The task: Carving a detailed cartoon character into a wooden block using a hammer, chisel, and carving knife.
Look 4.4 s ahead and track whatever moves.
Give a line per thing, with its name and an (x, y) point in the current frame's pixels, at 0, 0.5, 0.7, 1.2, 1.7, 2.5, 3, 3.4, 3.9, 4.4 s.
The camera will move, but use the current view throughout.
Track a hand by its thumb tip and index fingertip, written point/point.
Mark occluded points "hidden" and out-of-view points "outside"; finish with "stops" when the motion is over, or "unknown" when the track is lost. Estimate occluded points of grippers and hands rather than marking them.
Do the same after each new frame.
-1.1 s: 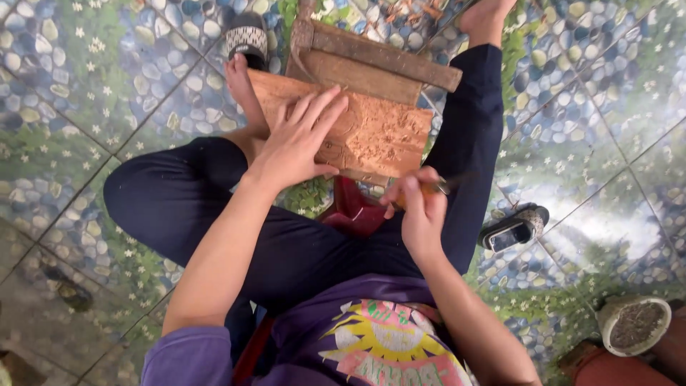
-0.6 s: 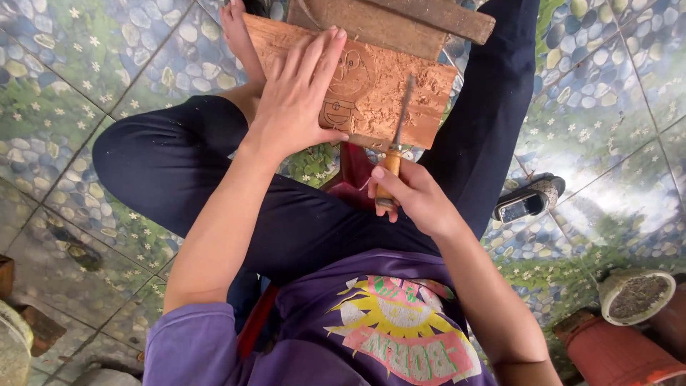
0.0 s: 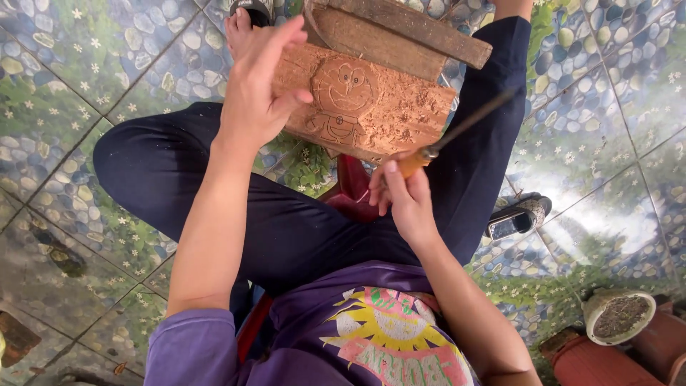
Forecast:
chisel with wooden handle: (432, 151) (392, 147) (420, 145) (408, 145) (414, 143) (416, 151) (417, 153) (400, 149) (395, 169) (421, 156)
left hand: (309, 106)/(306, 24) (367, 149)/(363, 87) (366, 157)/(370, 90) (361, 134)/(340, 31) (311, 67)/(321, 27) (321, 77)/(330, 61) (294, 67)/(308, 56) (291, 64)/(300, 53) (287, 65)/(269, 27) (310, 85)/(268, 38)
right hand: (385, 169)/(377, 189) (390, 172)/(375, 198) (413, 174)/(397, 178) (411, 173)/(399, 194) (406, 168)/(401, 192) (406, 185)/(397, 177) (402, 174)/(385, 178) (392, 178)/(379, 171) (395, 178)/(394, 191) (417, 174)/(423, 162)

